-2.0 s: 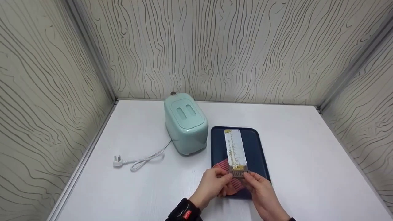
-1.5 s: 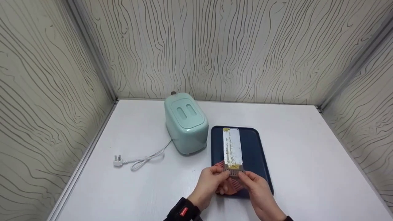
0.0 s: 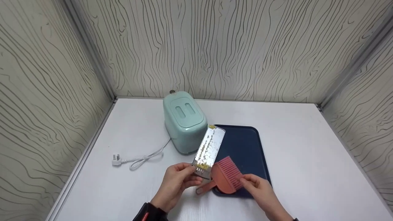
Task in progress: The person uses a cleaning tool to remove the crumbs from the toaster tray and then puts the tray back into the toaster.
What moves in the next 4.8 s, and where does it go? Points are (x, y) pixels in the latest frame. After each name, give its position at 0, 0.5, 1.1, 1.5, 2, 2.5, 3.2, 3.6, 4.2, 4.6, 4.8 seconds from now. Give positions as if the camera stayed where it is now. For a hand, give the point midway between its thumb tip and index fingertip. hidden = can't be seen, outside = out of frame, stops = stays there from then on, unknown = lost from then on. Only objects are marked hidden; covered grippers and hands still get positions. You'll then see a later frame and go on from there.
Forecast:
metal toaster crumb tray: (209, 151) (201, 152) (198, 154) (198, 155) (201, 155) (205, 155) (205, 154) (207, 154) (212, 154) (216, 155) (218, 155)
pink hand brush: (225, 176) (225, 175) (226, 175) (227, 174) (228, 175) (231, 175) (247, 163) (258, 162) (262, 161) (267, 159) (270, 155)
left hand: (202, 173) (189, 172) (184, 168) (185, 167) (187, 166) (190, 164) (189, 162) (191, 161) (196, 158) (200, 156) (201, 156)
right hand: (245, 183) (227, 189) (215, 198) (217, 198) (217, 194) (225, 194) (256, 167) (266, 159) (274, 155) (281, 153) (286, 150)

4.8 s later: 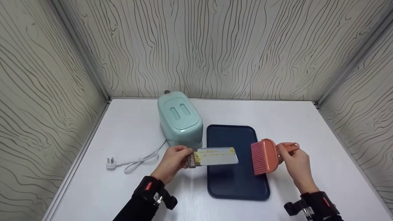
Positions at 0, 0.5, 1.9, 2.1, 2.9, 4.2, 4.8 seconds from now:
metal toaster crumb tray: (214, 157) (218, 158) (223, 163) (224, 163) (222, 163) stops
pink hand brush: (267, 156) (266, 139) (225, 137) (225, 138) (242, 143) (254, 137) (245, 134)
left hand: (197, 158) (202, 157) (207, 159) stops
right hand: (283, 151) (284, 137) (242, 135) (242, 135) (258, 138) (272, 132) (264, 130)

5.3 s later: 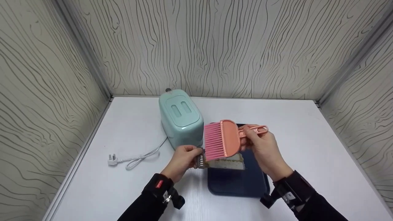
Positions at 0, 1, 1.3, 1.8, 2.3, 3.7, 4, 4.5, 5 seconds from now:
pink hand brush: (227, 138) (233, 144) (239, 144) (248, 145) (254, 144) (231, 146) (226, 150) (226, 152) (227, 153)
right hand: (246, 134) (249, 139) (255, 138) (264, 139) (270, 139) (249, 140) (244, 142) (242, 144) (244, 146)

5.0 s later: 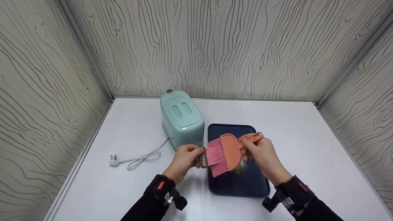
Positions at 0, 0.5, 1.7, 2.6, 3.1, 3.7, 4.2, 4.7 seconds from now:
metal toaster crumb tray: (222, 158) (222, 158) (216, 156) stops
pink hand brush: (228, 153) (230, 154) (250, 154) (256, 150) (246, 143) (243, 148) (243, 153) (247, 156)
right hand: (244, 146) (245, 147) (263, 149) (271, 145) (265, 141) (263, 146) (265, 149) (269, 151)

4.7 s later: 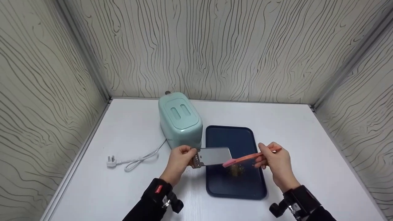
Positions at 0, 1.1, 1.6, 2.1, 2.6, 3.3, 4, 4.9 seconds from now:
pink hand brush: (244, 158) (248, 143) (229, 139) (221, 139) (223, 141) (244, 142) (252, 144) (227, 143)
right hand: (266, 153) (268, 141) (249, 137) (240, 137) (240, 139) (257, 138) (264, 139) (246, 138)

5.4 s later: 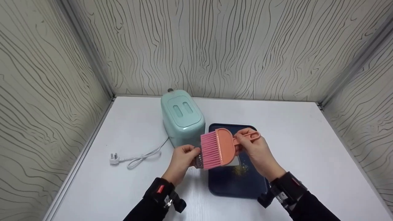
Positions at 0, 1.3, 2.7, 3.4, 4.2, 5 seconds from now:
pink hand brush: (222, 147) (233, 149) (251, 150) (233, 150) (227, 155) (246, 154)
right hand: (242, 141) (246, 142) (263, 144) (251, 143) (244, 147) (260, 147)

